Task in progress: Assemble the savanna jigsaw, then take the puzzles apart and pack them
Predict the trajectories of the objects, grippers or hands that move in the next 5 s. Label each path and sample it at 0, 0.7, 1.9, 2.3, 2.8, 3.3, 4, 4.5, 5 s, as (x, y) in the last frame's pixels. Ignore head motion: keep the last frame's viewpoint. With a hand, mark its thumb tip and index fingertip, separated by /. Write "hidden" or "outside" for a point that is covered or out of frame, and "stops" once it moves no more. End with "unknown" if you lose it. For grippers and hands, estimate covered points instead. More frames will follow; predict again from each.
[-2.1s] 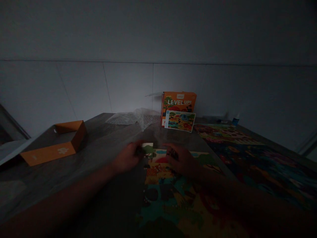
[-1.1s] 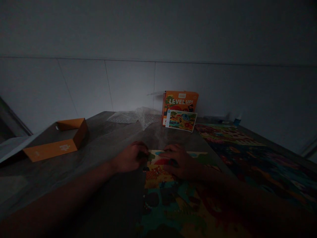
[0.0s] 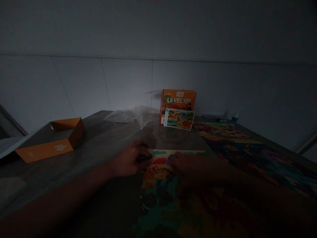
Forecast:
tree trunk puzzle piece: (169, 161) (158, 164) (140, 152) (138, 152) (144, 156) (144, 156) (144, 156) (143, 155) (144, 165)
orange and yellow puzzle piece: hidden hidden hidden hidden (176, 157) (174, 154) (172, 151) (165, 150) (153, 157)
left hand: (151, 164)/(152, 161) (157, 178)/(159, 161) (136, 143)/(139, 145) (134, 142)/(137, 141) (141, 152)/(145, 151) (141, 153)/(145, 151) (141, 153)/(145, 151) (142, 151)/(144, 146) (149, 159)/(151, 160)
right hand: (180, 197)/(172, 175) (157, 176)/(166, 165) (159, 166)/(157, 162) (170, 159)/(172, 150) (179, 166)/(175, 152) (179, 162)/(175, 152) (178, 157)/(175, 149) (170, 151)/(168, 142) (160, 160)/(156, 155)

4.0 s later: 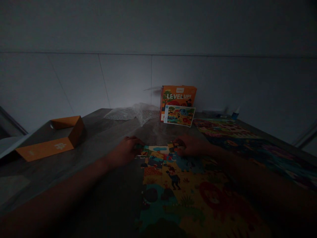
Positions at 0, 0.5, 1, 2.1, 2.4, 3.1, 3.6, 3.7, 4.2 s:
tree trunk puzzle piece: (144, 153) (143, 152) (145, 162) (141, 161) stops
orange and yellow puzzle piece: (173, 147) (166, 146) (154, 154) (138, 173) stops
left hand: (142, 150)/(145, 148) (143, 148)/(145, 143) (150, 156)/(152, 157) (131, 179)/(138, 161) (133, 178)/(142, 160) (136, 178)/(145, 164) (135, 176)/(141, 163) stops
right hand: (178, 153)/(175, 145) (170, 148)/(168, 138) (160, 157)/(157, 151) (160, 161)/(157, 158) stops

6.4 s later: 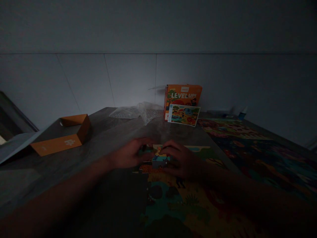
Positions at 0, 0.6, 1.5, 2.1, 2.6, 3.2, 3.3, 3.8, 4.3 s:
savanna jigsaw puzzle: (189, 191) (189, 191) (189, 191) (189, 191) (189, 191) (189, 191) (189, 191) (189, 191) (189, 175)
blue and orange puzzle piece: (159, 159) (143, 185) (143, 186) (143, 185) (142, 185) (142, 185) (142, 185) (138, 186) (138, 183)
left hand: (154, 157)/(157, 150) (137, 190)/(145, 181) (139, 202)/(147, 190) (136, 196)/(149, 181) (136, 198)/(145, 178) (137, 195)/(144, 180) (137, 196)/(144, 179) (146, 155)/(143, 151) (148, 156)/(146, 149)
right hand: (164, 170)/(159, 156) (165, 166)/(159, 159) (166, 167)/(158, 160) (166, 166)/(158, 160) (165, 166)/(159, 160) (165, 166)/(159, 160) (166, 166)/(159, 160) (164, 179)/(161, 171) (164, 217)/(153, 182)

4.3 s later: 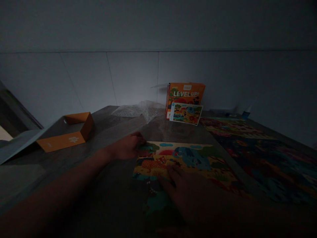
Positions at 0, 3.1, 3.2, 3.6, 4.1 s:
savanna jigsaw puzzle: (191, 173) (183, 168) (184, 168) (184, 167) (183, 171)
green treetop corner puzzle piece: (149, 147) (150, 140) stops
left hand: (150, 154)/(148, 147) (151, 158)/(158, 149) (152, 155)/(158, 147) (154, 154)/(158, 145) (153, 153)/(156, 144)

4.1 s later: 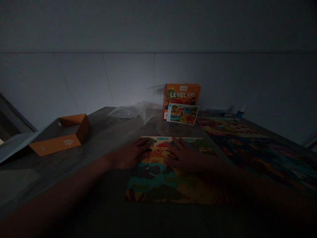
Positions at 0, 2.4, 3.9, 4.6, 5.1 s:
orange cardboard box with hinged lid: (60, 135) hidden (148, 131) stops
savanna jigsaw puzzle: (180, 171) (179, 194) stops
green treetop corner puzzle piece: (149, 140) (139, 156) stops
right hand: (163, 160)/(166, 144) (164, 167)/(162, 148) (166, 156)/(165, 149) stops

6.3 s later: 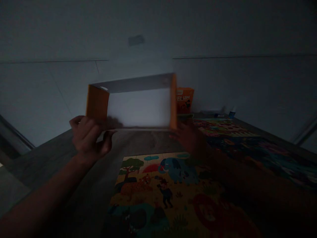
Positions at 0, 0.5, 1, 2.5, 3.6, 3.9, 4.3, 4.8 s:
orange cardboard box with hinged lid: (133, 104) (151, 138) (153, 130) (141, 134) stops
green treetop corner puzzle piece: (131, 164) (131, 164) (131, 164) (132, 163) (126, 135) (128, 135) (128, 135) hidden
cloud and red sun puzzle piece: (148, 163) (148, 163) (148, 163) (148, 163) (148, 163) (145, 163) (143, 160) (131, 132)
right hand: (189, 117)/(172, 121) (175, 146)/(165, 142) (177, 128)/(173, 119) (159, 164)/(158, 158) stops

